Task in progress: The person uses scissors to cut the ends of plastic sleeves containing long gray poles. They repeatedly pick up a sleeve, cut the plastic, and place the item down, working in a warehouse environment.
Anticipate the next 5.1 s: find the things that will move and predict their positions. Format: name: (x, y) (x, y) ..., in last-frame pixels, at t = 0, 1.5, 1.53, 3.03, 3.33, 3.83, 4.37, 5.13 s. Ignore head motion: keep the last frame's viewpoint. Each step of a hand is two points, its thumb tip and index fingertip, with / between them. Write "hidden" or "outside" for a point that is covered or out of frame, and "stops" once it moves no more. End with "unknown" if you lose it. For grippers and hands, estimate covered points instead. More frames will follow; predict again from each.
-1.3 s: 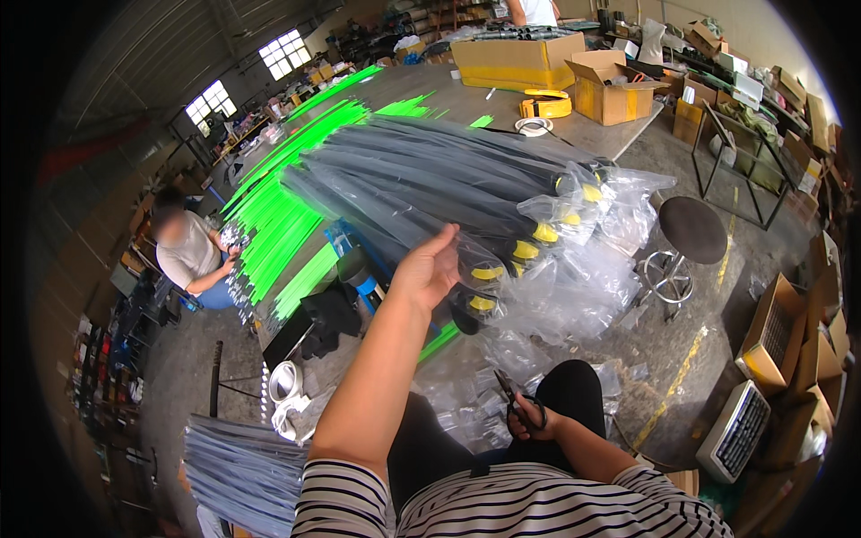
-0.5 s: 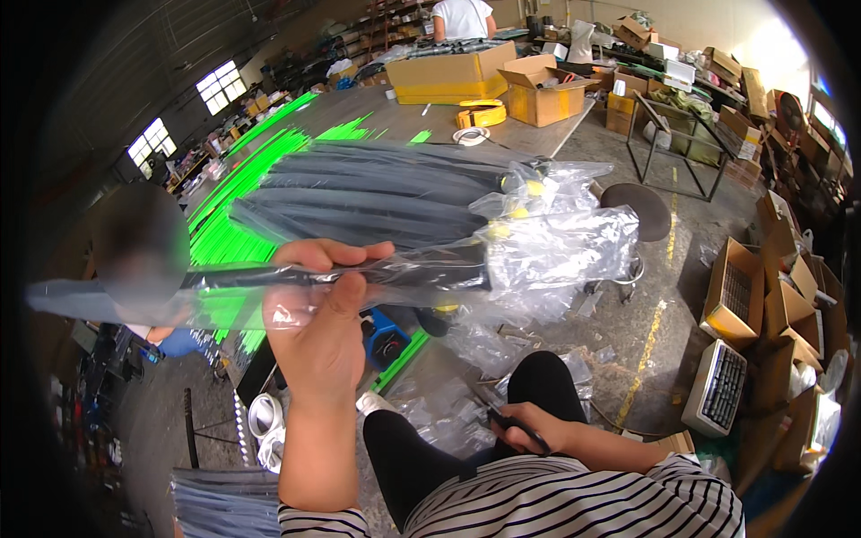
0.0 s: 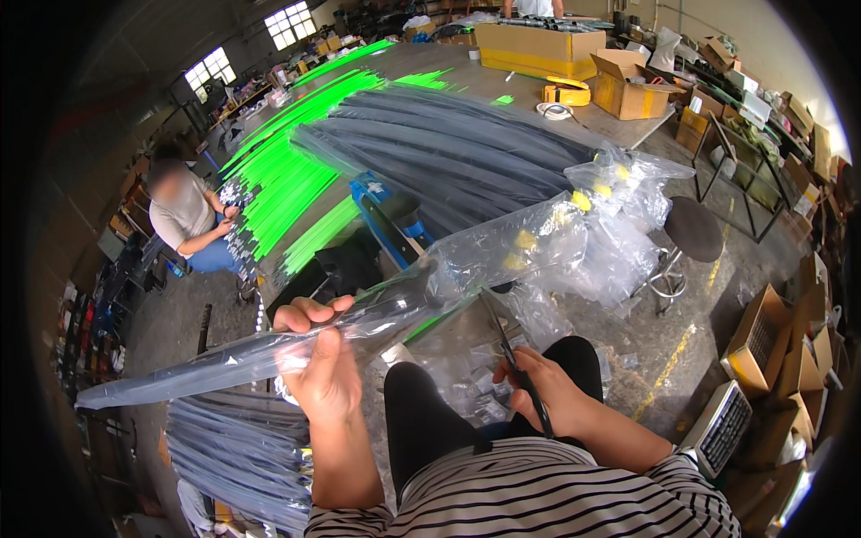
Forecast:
black scissors: (515, 366) (512, 361) (511, 362) (522, 377) (513, 381) (527, 378) (532, 385) (537, 392)
gray pole in plastic sleeve: (303, 347) (295, 364) (295, 365) (245, 402) hidden hidden hidden hidden
gray pole in plastic sleeve: hidden hidden hidden hidden hidden hidden (487, 205) (508, 243)
left hand: (330, 332)/(304, 323) (342, 364)/(312, 350) (342, 364)/(312, 350) (285, 421)/(288, 437) (220, 328)/(222, 332) (518, 176)/(522, 166) (542, 238)/(528, 246) (607, 319)/(604, 308)
right hand: (502, 399)/(507, 378) (491, 395)/(517, 386) (490, 396)/(516, 387) (530, 368)/(535, 393) (515, 370)/(522, 398) (527, 370)/(531, 397) (534, 372)/(533, 399) (534, 372)/(537, 401)

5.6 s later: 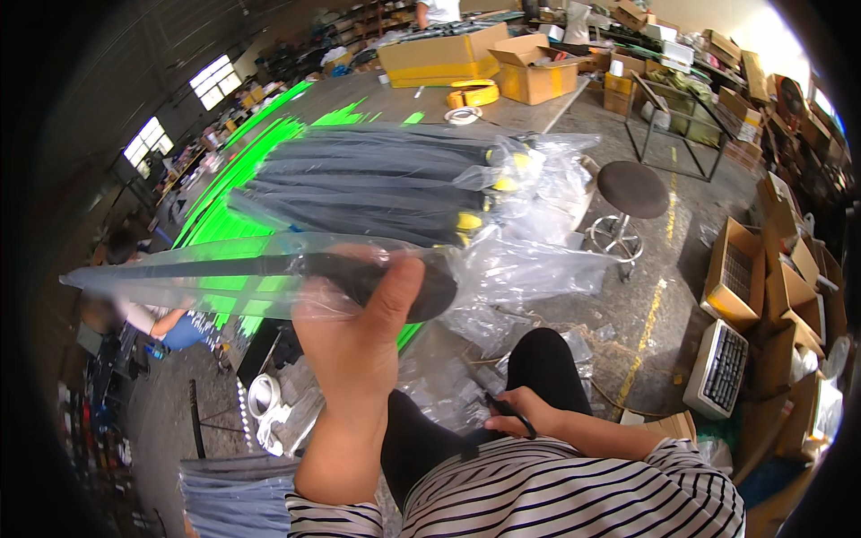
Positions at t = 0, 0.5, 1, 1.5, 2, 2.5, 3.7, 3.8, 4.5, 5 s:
black scissors: (503, 409) (531, 258) (442, 411) (432, 408) (431, 393) (436, 390) (441, 371) (460, 370) (488, 381) (474, 388)
gray pole in plastic sleeve: (289, 269) (236, 391) (240, 404) (249, 406) (257, 406) (259, 406) (238, 432) (203, 441) (234, 460) hidden
left hand: (404, 274)/(383, 264) (276, 356)/(270, 354) (269, 362)/(269, 359) (281, 364)/(283, 360) (299, 367)/(302, 363) (301, 368)/(303, 364) (295, 386)/(289, 385) (251, 399)/(257, 400) (293, 434)/(304, 446) (188, 427)/(189, 430)
right hand: (487, 420)/(504, 424) (463, 309)/(506, 298) (434, 433)/(432, 412) (421, 440)/(424, 410) (416, 427)/(438, 406) (420, 423)/(451, 411) (434, 406)/(455, 397) (459, 403)/(472, 398) (499, 388)/(499, 395) (472, 382)/(493, 406)

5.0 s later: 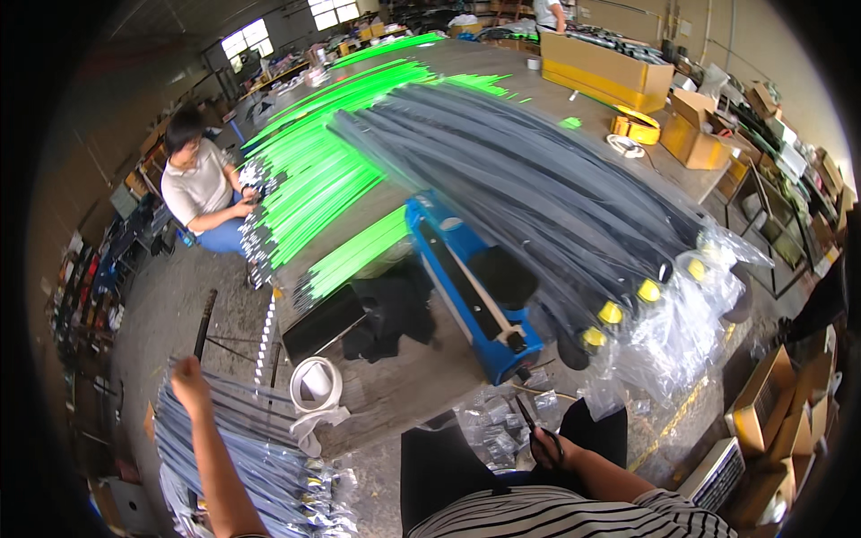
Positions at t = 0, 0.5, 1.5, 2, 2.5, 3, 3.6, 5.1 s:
black scissors: (538, 433) (542, 432) (753, 375) (783, 413) (584, 461) (562, 470) (588, 477) (597, 474)
gray pole in plastic sleeve: hidden hidden (692, 189) (329, 333) (288, 369) (326, 399) (341, 417) (347, 432)
left hand: (201, 359)/(200, 361) (672, 194)/(648, 200) (709, 269)/(689, 246) (439, 350)/(427, 313) (322, 359)/(322, 333) (343, 397)/(342, 369) (367, 421)/(361, 396) (380, 439)/(373, 415)
right hand: (541, 428)/(546, 457) (546, 429)/(547, 457) (734, 410)/(709, 397) (730, 398)/(752, 418) (557, 492)/(585, 476) (546, 509)/(540, 464) (587, 521)/(567, 474) (587, 518)/(571, 471)

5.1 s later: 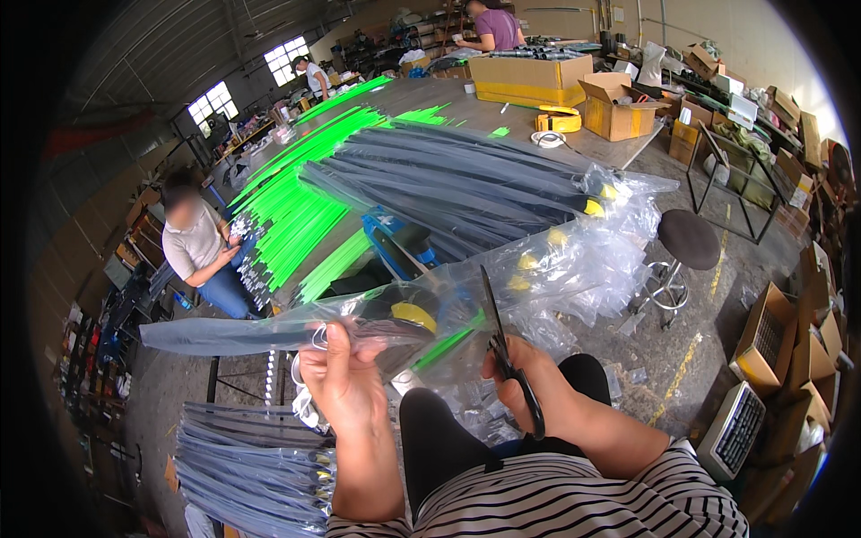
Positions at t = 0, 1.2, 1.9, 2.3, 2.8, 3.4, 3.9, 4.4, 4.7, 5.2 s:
black scissors: (507, 360) (527, 401) (535, 393) (542, 396) (557, 393) (553, 397) (551, 398) (548, 400) (548, 398) (559, 398)
gray pole in plastic sleeve: (309, 327) (219, 425) hidden hidden hidden hidden hidden hidden hidden hidden
gray pole in plastic sleeve: hidden hidden hidden hidden hidden hidden hidden (453, 193) (480, 186) (497, 154)
left hand: (330, 330)/(325, 316) (257, 427)/(260, 435) (229, 384)/(227, 383) (539, 222)/(532, 202) (607, 226)/(593, 202) (583, 201)/(571, 217) (536, 196)/(529, 209) (541, 199)/(525, 211) (552, 179)/(550, 184) (534, 165)/(521, 151)
right hand: (498, 390)/(495, 372) (542, 416)/(526, 413) (537, 383)/(535, 415) (542, 381)/(534, 410) (554, 387)/(547, 415) (550, 391)/(541, 419) (545, 390)/(541, 418) (543, 392)/(539, 418) (541, 394)/(539, 420) (566, 417)/(546, 421)

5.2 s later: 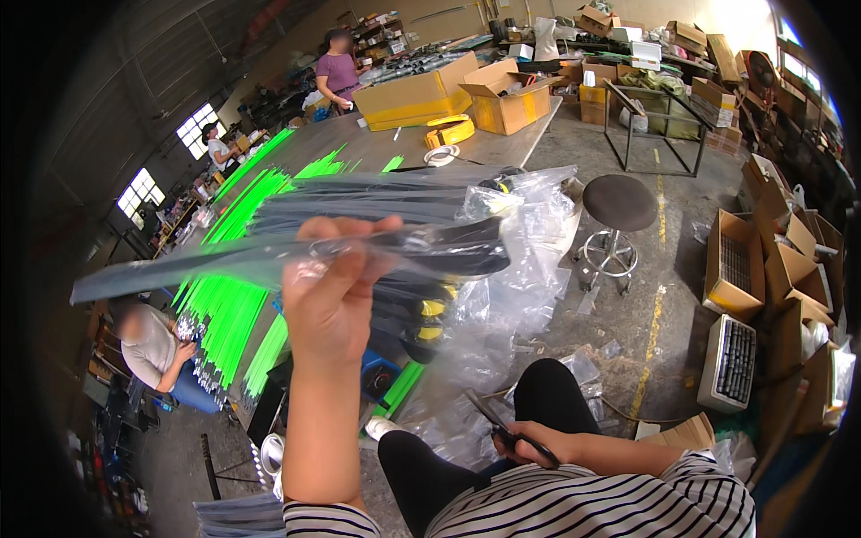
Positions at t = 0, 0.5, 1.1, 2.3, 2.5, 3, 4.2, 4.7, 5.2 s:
black scissors: (506, 430) (458, 434) (439, 448) (443, 436) (442, 438) (428, 437) (491, 428) (496, 416) (505, 421)
gray pole in plastic sleeve: (309, 256) (257, 421) (270, 450) (271, 459) (271, 462) (260, 471) hidden hidden hidden
left hand: (353, 250)/(336, 238) (268, 428)/(248, 416) (287, 456)/(264, 441) (296, 469)/(273, 454) (289, 469)/(272, 459) (284, 476)/(267, 468) (221, 489)/(223, 490) (409, 290)/(411, 304) (397, 253)/(394, 264)
right hand: (514, 451)/(503, 453) (476, 459)/(454, 462) (452, 476)/(438, 465) (430, 472)/(457, 459) (429, 469)/(461, 461) (417, 468)/(448, 463) (492, 420)/(501, 448) (494, 411)/(499, 440) (500, 408)/(504, 436)

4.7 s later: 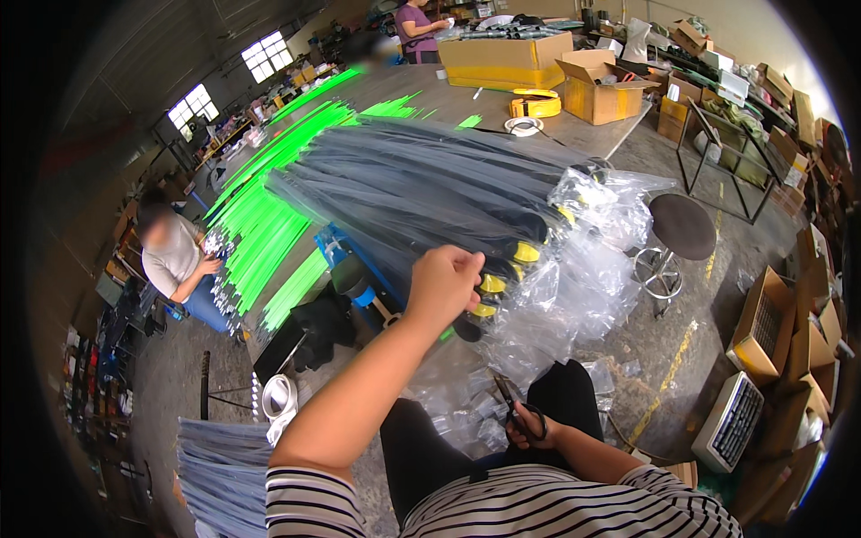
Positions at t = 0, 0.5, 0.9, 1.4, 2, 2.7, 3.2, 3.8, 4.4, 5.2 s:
black scissors: (517, 408) (524, 415) (530, 418) (726, 373) (682, 323) (456, 443) (466, 436) (470, 429) (465, 431) (458, 421)
gray pole in plastic sleeve: hidden (402, 216) (421, 189) (467, 184) (230, 352) (251, 400) (262, 400) (264, 401) (263, 410) (259, 414)
left hand: (483, 259)/(479, 273) (471, 215)/(466, 225) (466, 182)/(472, 178) (521, 214)/(514, 187) (259, 353)/(234, 331) (270, 395)/(244, 380) (289, 398)/(263, 383) (291, 400)/(265, 385) (292, 413)/(265, 394) (289, 414)/(265, 396)
right hand: (517, 402)/(512, 432) (524, 400)/(518, 429) (522, 425)/(531, 442) (639, 398)/(679, 375) (605, 339)/(641, 344) (460, 482)/(435, 443) (443, 471)/(456, 448) (442, 464)/(475, 450) (444, 474)/(472, 438) (432, 465)/(475, 446)

